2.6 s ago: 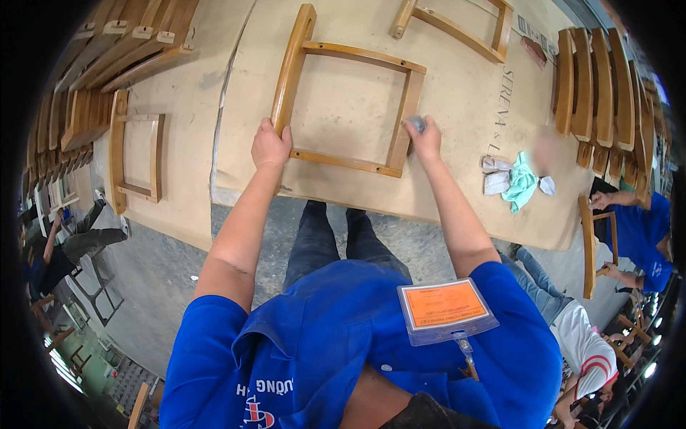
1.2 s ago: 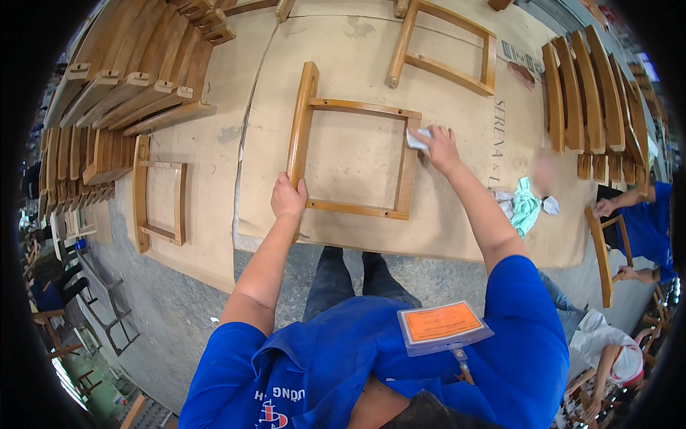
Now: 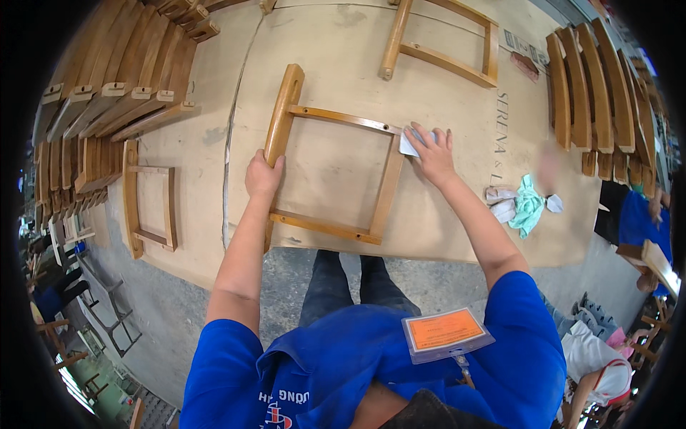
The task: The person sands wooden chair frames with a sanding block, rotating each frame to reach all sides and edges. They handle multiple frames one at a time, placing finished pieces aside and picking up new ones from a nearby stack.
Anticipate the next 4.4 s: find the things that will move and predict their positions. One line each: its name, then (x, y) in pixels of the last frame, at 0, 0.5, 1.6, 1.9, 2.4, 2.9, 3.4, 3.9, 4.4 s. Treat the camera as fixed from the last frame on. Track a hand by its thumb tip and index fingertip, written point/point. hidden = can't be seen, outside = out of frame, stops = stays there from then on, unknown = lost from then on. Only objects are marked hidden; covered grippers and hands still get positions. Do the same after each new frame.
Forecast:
white-grey sanding block: (413, 143) (408, 138) (399, 138) (402, 137) (379, 131) (330, 121) (320, 122) (334, 123) (429, 154)
right hand: (413, 155)/(406, 129) (414, 152)/(403, 129) (404, 149)/(390, 127) (403, 146)/(388, 125) (385, 141)/(369, 120) (339, 131)/(326, 110) (335, 130)/(318, 111) (351, 133)/(331, 114) (436, 166)/(426, 144)

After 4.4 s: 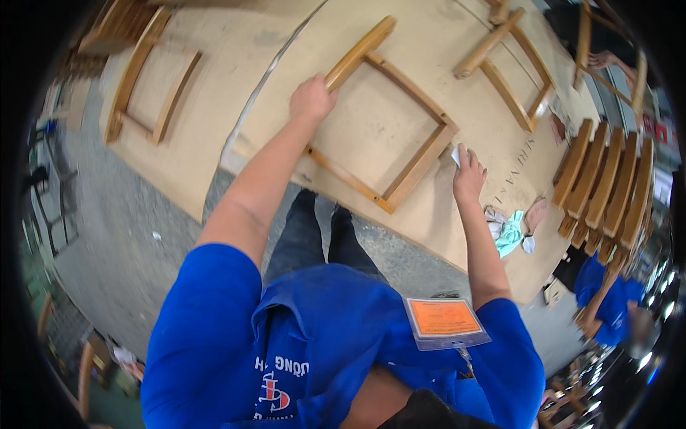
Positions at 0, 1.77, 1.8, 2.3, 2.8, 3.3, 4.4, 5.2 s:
white-grey sanding block: (458, 156) (314, 138) (313, 137) (358, 173) (355, 171) (355, 169) (349, 184) (397, 204)
left hand: (335, 92)/(321, 87) (332, 96)/(324, 92) (331, 95)/(323, 91) (328, 90)/(319, 86) (327, 89)/(317, 84) (326, 89)/(317, 84) (320, 87)/(310, 85) (338, 73)/(322, 63)
right hand: (459, 168)/(459, 146) (307, 152)/(315, 139) (305, 151)/(313, 137) (348, 181)/(350, 161) (355, 186)/(354, 166) (362, 181)/(353, 163) (344, 200)/(343, 174) (378, 204)/(412, 186)

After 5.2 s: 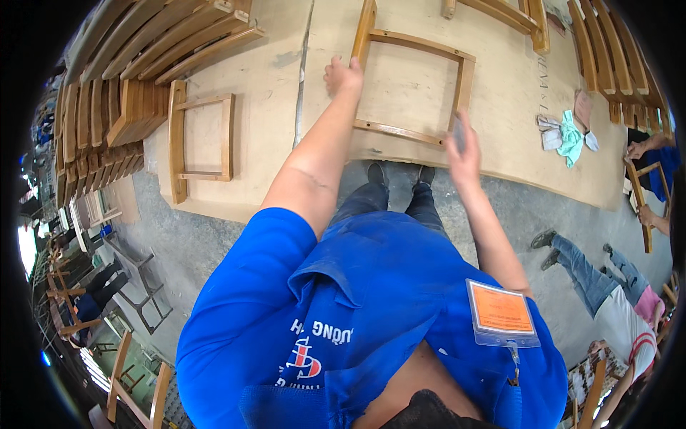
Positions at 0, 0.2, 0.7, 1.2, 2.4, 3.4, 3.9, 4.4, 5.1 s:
wooden chair side frame: (405, 82) (405, 81) (408, 84) (442, 95) (387, 81) (452, 52) (459, 58) (465, 67) (469, 72)
white-grey sanding block: (458, 134) (347, 89) (390, 113) (494, 38) (531, 95) (536, 50) (435, 66) (505, 55) (530, 50)
left hand: (356, 60)/(338, 59) (371, 33)/(348, 30) (355, 10)/(331, 10) (460, 47)/(463, 33) (340, 121)/(317, 113) (333, 108)/(347, 64) (386, 116)/(350, 76) (396, 121)/(358, 80) (406, 129)/(368, 88)
right hand: (442, 142)/(462, 113) (327, 149)/(354, 59) (375, 182)/(374, 77) (510, 24)/(487, 18) (526, 92)/(525, 90) (542, 64)/(538, 47) (439, 88)/(423, 65) (497, 57)/(491, 39) (526, 43)/(526, 29)

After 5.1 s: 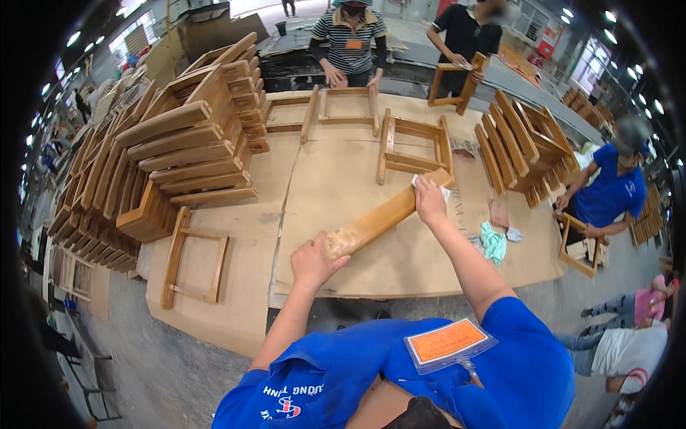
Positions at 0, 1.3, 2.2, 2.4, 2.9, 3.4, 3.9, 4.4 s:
wooden chair side frame: (384, 217) (385, 217) (381, 220) (381, 218) (378, 222) (370, 224) (365, 222) (364, 222)
white-grey sanding block: (431, 188) (434, 192) (403, 208) (434, 192) (436, 186) (415, 195) (379, 210) (364, 218)
left hand: (347, 260)/(323, 235) (344, 257)/(321, 232) (344, 256)/(322, 234) (337, 246)/(321, 233) (313, 236)/(310, 231) (303, 240)/(304, 235) (294, 237)/(303, 232) (272, 244)/(302, 228)
right hand: (426, 184)/(426, 174) (429, 197)/(428, 184) (406, 223)/(395, 212) (423, 203)/(415, 190) (433, 197)/(424, 186) (410, 210)/(400, 195) (376, 226)/(359, 214) (359, 236)/(345, 222)

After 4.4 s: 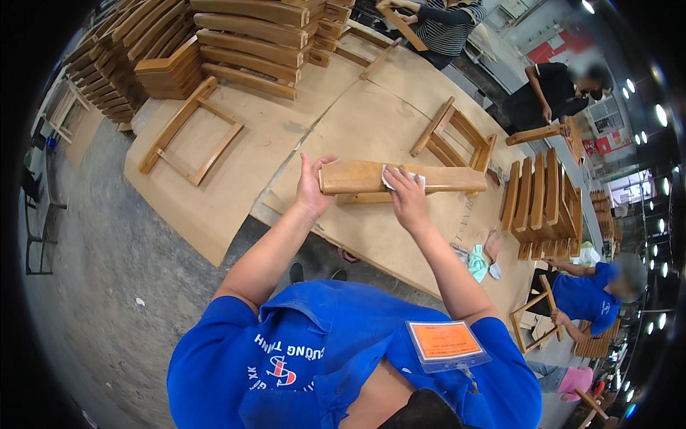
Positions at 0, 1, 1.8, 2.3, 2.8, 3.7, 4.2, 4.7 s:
wooden chair side frame: (397, 181) (403, 181) (397, 182) (393, 179) (403, 202) (381, 147) (406, 173) (409, 169)
white-grey sanding block: (399, 178) (342, 180) (464, 187) (468, 191) (468, 201) (393, 153) (419, 101) (419, 99)
left hand: (297, 153)/(333, 154) (298, 155)/(329, 156) (322, 166)/(324, 164) (320, 167)/(323, 163) (330, 228)/(333, 203) (372, 90)/(362, 80) (403, 98)/(410, 95) (415, 88)/(416, 84)
right hand: (384, 191)/(379, 170) (329, 194)/(323, 173) (444, 181)/(446, 168) (457, 186)/(456, 182) (470, 183)/(469, 178) (386, 167)/(404, 144) (407, 121)/(429, 101) (410, 120)/(431, 97)

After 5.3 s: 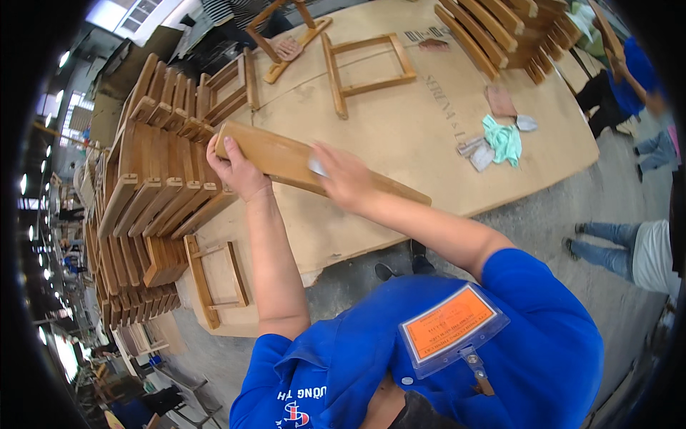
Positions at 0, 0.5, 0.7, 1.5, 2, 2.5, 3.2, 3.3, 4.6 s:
wooden chair side frame: (311, 167) (304, 175) (307, 171) (313, 183) (321, 186) (306, 191) (342, 180) (338, 175) (332, 177)
white-grey sanding block: (318, 166) (390, 192) (367, 183) (331, 170) (343, 172) (421, 230) (369, 194) (364, 191) (355, 169)
left hand: (222, 142)/(216, 138) (209, 145)/(205, 142) (214, 140)/(208, 137) (254, 133)/(244, 125) (257, 135)/(247, 128) (210, 154)/(207, 150) (319, 151)/(307, 128) (316, 150)/(303, 126) (330, 148)/(281, 122)
right hand: (328, 182)/(324, 150) (386, 202)/(387, 178) (372, 198)/(373, 176) (329, 184)/(328, 159) (335, 180)/(334, 159) (419, 239)/(419, 221) (343, 203)/(349, 183) (341, 201)/(349, 183) (345, 172)/(350, 157)

